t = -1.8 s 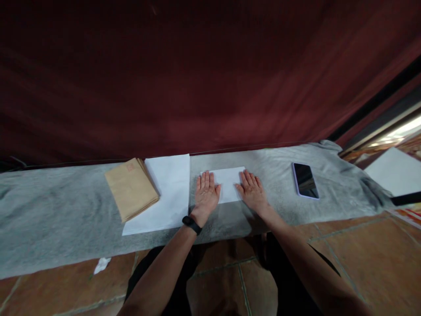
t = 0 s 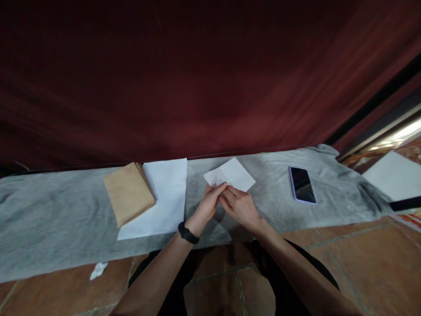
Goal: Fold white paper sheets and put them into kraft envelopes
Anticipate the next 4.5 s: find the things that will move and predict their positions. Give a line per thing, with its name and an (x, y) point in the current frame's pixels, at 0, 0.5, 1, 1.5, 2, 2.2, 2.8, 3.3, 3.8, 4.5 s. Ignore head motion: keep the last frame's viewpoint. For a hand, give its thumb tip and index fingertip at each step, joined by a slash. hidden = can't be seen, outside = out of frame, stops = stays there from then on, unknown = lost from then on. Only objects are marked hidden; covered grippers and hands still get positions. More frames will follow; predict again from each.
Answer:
folded white paper sheet: (230, 177) (220, 190) (221, 189) (223, 193) stops
left hand: (224, 184)/(224, 178) (208, 191)/(211, 182) (205, 187)/(204, 177) (205, 190)/(202, 177) (224, 197)/(220, 184) (220, 197)/(215, 184) (222, 194)/(224, 181) (215, 192)/(210, 180) (212, 193)/(205, 181) (212, 193)/(205, 180)
right hand: (222, 196)/(218, 193) (232, 190)/(228, 180) (228, 196)/(227, 187) (227, 196)/(226, 185) (227, 197)/(226, 185) (230, 196)/(230, 183) (227, 192)/(225, 182) (231, 191)/(231, 179) (238, 189)/(242, 177) (227, 200)/(230, 186)

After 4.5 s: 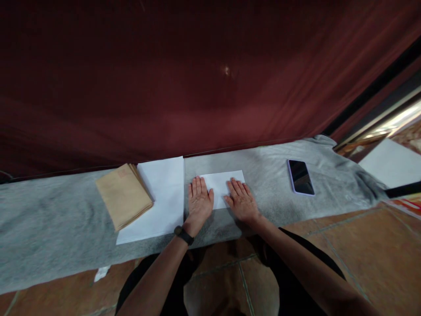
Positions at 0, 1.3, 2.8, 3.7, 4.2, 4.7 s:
folded white paper sheet: (222, 190) (220, 190) (223, 190) (223, 191) (223, 190) (234, 174)
left hand: (210, 191)/(203, 178) (221, 198)/(219, 185) (221, 186)/(218, 174) (212, 197)/(205, 185) (212, 194)/(205, 181) unknown
right hand: (227, 198)/(228, 183) (220, 189)/(219, 178) (230, 225)/(222, 211) (247, 191)/(246, 189) (242, 194)/(240, 191) (246, 188)/(247, 184)

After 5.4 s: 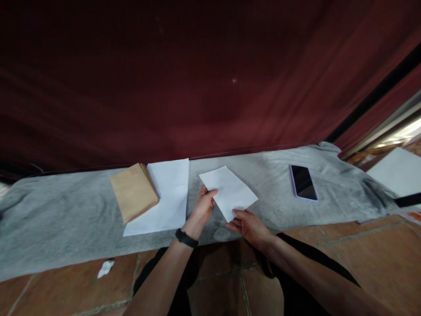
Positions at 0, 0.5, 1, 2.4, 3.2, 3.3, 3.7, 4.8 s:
left hand: (218, 190)/(215, 183) (216, 193)/(214, 185) (226, 203)/(229, 210) (230, 205)/(227, 191) (225, 204)/(222, 190) (225, 199)/(222, 186) (231, 188)/(227, 177) (224, 190)/(221, 178)
right hand: (233, 212)/(234, 209) (230, 213)/(227, 216) (251, 191)/(247, 189) (242, 201)/(243, 187) (235, 192)/(234, 181) (235, 192)/(235, 180) (236, 192)/(236, 181) (231, 188)/(232, 177)

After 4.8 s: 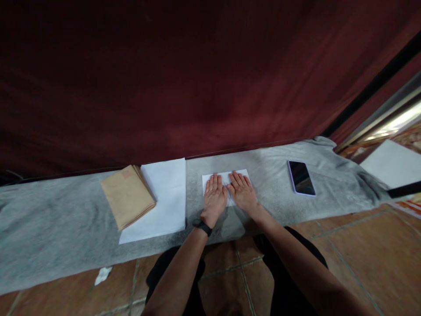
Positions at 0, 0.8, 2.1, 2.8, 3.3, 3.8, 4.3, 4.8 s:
left hand: (223, 189)/(219, 177) (221, 189)/(216, 177) (228, 191)/(226, 179) (218, 189)/(211, 177) (217, 194)/(210, 180) (233, 210)/(228, 193) (225, 208)/(214, 193) (204, 190)/(199, 184)
right hand: (229, 187)/(230, 176) (243, 185)/(247, 173) (230, 187)/(229, 178) (235, 185)/(236, 174) (243, 187)/(245, 175) (235, 207)/(233, 191) (243, 204)/(243, 187) (234, 204)/(235, 187)

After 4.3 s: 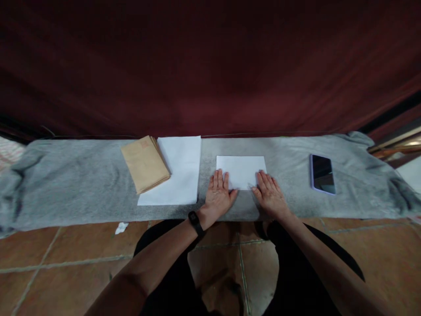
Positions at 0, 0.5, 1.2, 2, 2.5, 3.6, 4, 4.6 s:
left hand: (236, 190)/(227, 174) (218, 170)/(213, 163) (227, 168)/(227, 165) (227, 172)/(219, 156) (216, 172)/(216, 154) (229, 191)/(220, 173) (237, 183)/(238, 168) (225, 176)/(221, 163)
right hand: (254, 189)/(257, 174) (246, 188)/(249, 172) (241, 187)/(241, 170) (269, 166)/(267, 163) (255, 174)/(250, 164) (252, 190)/(258, 176) (237, 179)/(236, 165) (242, 178)/(247, 164)

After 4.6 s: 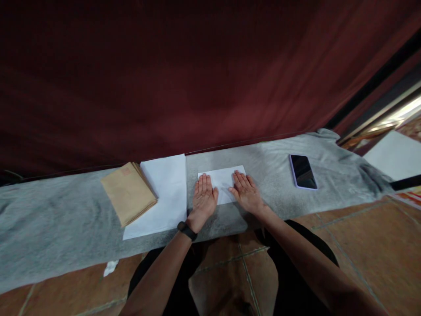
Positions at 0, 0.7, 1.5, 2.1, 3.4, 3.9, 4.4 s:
left hand: (214, 190)/(208, 178) (224, 187)/(223, 174) (216, 183)/(214, 171) (208, 184)/(202, 173) (221, 183)/(217, 171) (222, 193)/(218, 179) (219, 191)/(208, 178)
right hand: (230, 190)/(233, 175) (225, 182)/(224, 172) (226, 181)/(229, 169) (241, 179)/(245, 167) (226, 209)/(220, 202) (239, 188)/(242, 175) (243, 183)/(245, 181)

